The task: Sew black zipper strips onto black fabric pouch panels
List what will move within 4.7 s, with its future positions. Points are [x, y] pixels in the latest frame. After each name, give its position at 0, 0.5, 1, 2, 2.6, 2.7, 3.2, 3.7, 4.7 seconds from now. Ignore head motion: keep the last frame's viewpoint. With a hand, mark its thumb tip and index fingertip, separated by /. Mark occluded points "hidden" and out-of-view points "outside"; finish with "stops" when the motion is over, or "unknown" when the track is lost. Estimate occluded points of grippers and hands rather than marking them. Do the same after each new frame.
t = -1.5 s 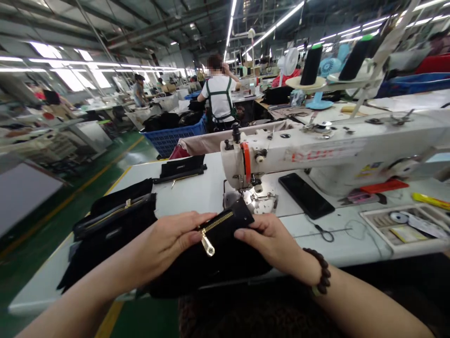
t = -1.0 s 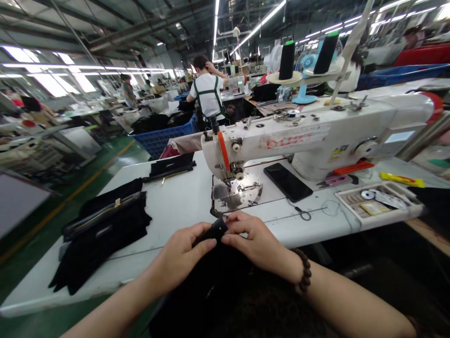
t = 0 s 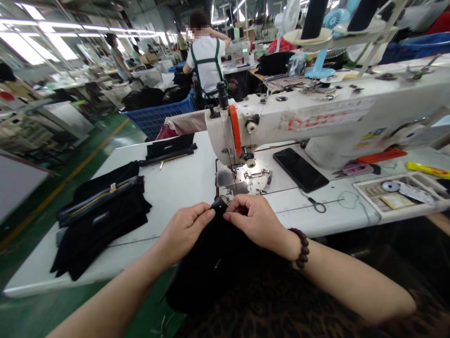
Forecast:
black zippered pouch panel: [210, 258] [212, 241] [214, 234] [204, 228] [198, 221] [198, 221] [197, 202] [214, 196] [213, 195]
left hand: [217, 212]/[213, 225] [222, 200]/[219, 209] [222, 198]/[217, 207] [214, 189]/[211, 198] [219, 187]/[213, 195] [218, 187]/[213, 194] [217, 174]/[216, 176] [232, 167]/[234, 168] unknown
right hand: [225, 214]/[228, 218] [223, 207]/[227, 204] [224, 201]/[229, 205] [237, 203]/[225, 205] [231, 211]/[234, 212] [231, 210]/[233, 211] [225, 188]/[226, 193] [241, 188]/[240, 191] [242, 190]/[239, 194]

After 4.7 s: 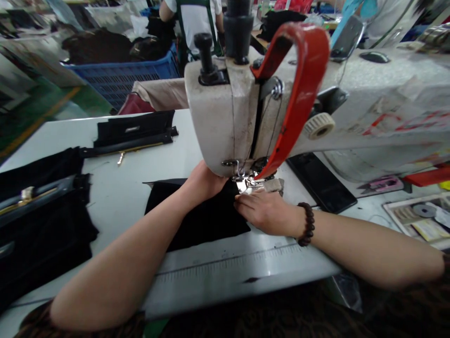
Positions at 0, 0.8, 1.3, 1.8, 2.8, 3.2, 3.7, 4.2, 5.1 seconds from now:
black zippered pouch panel: [200, 214] [200, 214] [198, 213] [198, 213] [198, 212] [199, 209] [193, 202] [193, 196] [191, 202]
right hand: [244, 209]/[239, 210] [241, 209]/[237, 209] [241, 210]/[236, 210] [240, 210]/[235, 210] [240, 208]/[234, 209] [240, 201]/[234, 202] [267, 208]/[265, 202] [246, 195]/[249, 193] [249, 227]/[252, 229]

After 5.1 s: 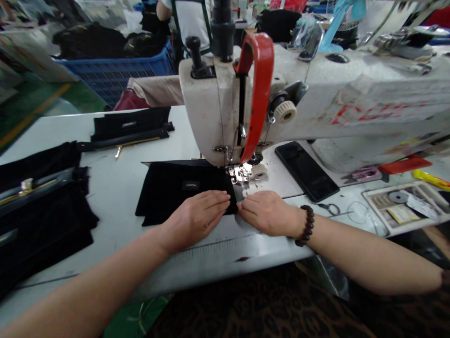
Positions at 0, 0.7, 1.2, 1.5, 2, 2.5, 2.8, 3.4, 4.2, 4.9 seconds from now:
black zippered pouch panel: [186, 190] [186, 190] [187, 191] [187, 190] [186, 185] [185, 170] [183, 164] [180, 160] [173, 178] [213, 230]
left hand: [225, 212]/[233, 205] [227, 215]/[234, 207] [227, 216]/[233, 209] [228, 216]/[233, 210] [220, 211]/[232, 206] [219, 194]/[228, 190] [218, 184]/[226, 182] [216, 173]/[227, 172] [201, 178]/[207, 168] [214, 224]/[221, 199]
right hand: [240, 212]/[244, 215] [242, 217]/[245, 217] [247, 218]/[248, 216] [243, 217]/[237, 212] [242, 215]/[239, 215] [237, 196]/[234, 196] [241, 192]/[231, 186] [240, 192]/[229, 185] [237, 193]/[231, 186] [239, 196]/[228, 187]

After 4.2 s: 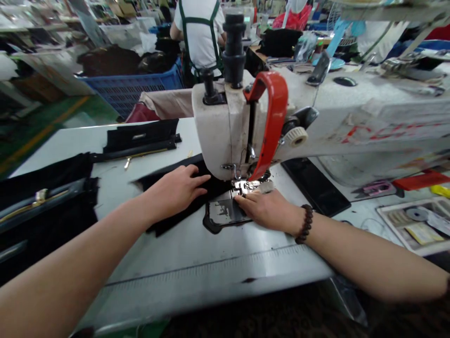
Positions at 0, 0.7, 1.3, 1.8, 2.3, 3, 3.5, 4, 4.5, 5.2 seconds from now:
black zippered pouch panel: [179, 191] [219, 247] [210, 254] [214, 249] [214, 247] [214, 249] [212, 230] [209, 206] [205, 184] [196, 164]
left hand: [207, 191]/[213, 180] [220, 240]/[227, 212] [185, 260]/[192, 232] [225, 310]/[247, 288] [230, 311]/[248, 288] [231, 324]/[249, 298] [230, 299]/[247, 278] [225, 254]/[238, 242] [221, 221]/[233, 214] [224, 191]/[231, 188]
right hand: [243, 206]/[236, 199] [245, 210]/[234, 200] [269, 295]/[253, 282] [264, 305]/[260, 304] [263, 302]/[260, 300] [269, 309]/[261, 309] [262, 286]/[255, 285] [249, 246]/[250, 249] [244, 219]/[244, 221] [246, 200]/[240, 201]

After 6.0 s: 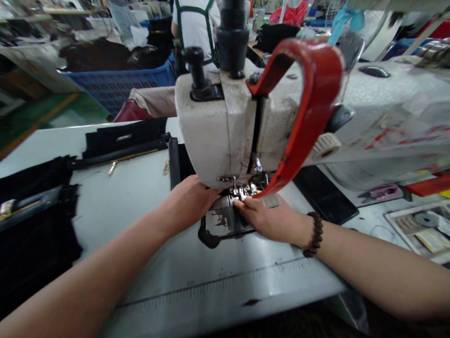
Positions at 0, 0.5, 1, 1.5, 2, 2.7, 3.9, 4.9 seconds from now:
black zippered pouch panel: [183, 161] [179, 230] [187, 244] [183, 244] [178, 238] [188, 251] [187, 240] [185, 204]
left hand: [218, 191]/[226, 185] [218, 265]/[234, 241] [160, 191]/[167, 174] [182, 200]/[179, 173] [213, 257]/[222, 237] [229, 270]/[240, 252] [228, 258]/[242, 239] [221, 216]/[235, 207]
right hand: [246, 209]/[240, 208] [247, 229]/[236, 224] [255, 252]/[232, 242] [250, 261]/[231, 230] [241, 239]/[233, 214] [266, 255]/[258, 247] [254, 254]/[257, 257] [245, 214]/[244, 210]

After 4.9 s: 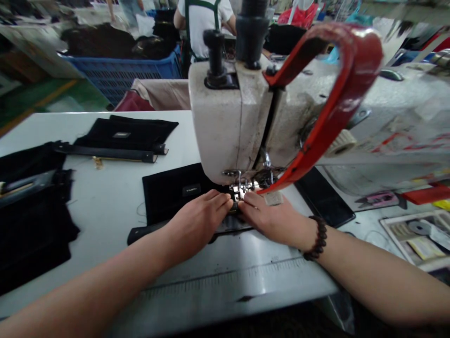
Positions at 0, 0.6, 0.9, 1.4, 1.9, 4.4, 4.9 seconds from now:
black zippered pouch panel: [184, 198] [184, 195] [184, 195] [183, 193] [182, 185] [97, 141] [97, 141]
black zippered pouch panel: [32, 230] [32, 230] [32, 230] [32, 230] [32, 230] outside outside
left hand: [220, 212]/[234, 204] [214, 212]/[233, 204] [217, 218]/[232, 209] [218, 212]/[232, 206] [223, 205]/[233, 199] outside outside
right hand: [244, 211]/[243, 208] [268, 247]/[273, 232] [244, 214]/[239, 206] [244, 209]/[241, 212] [244, 203]/[237, 200] [252, 215]/[247, 213] [267, 268]/[257, 257]

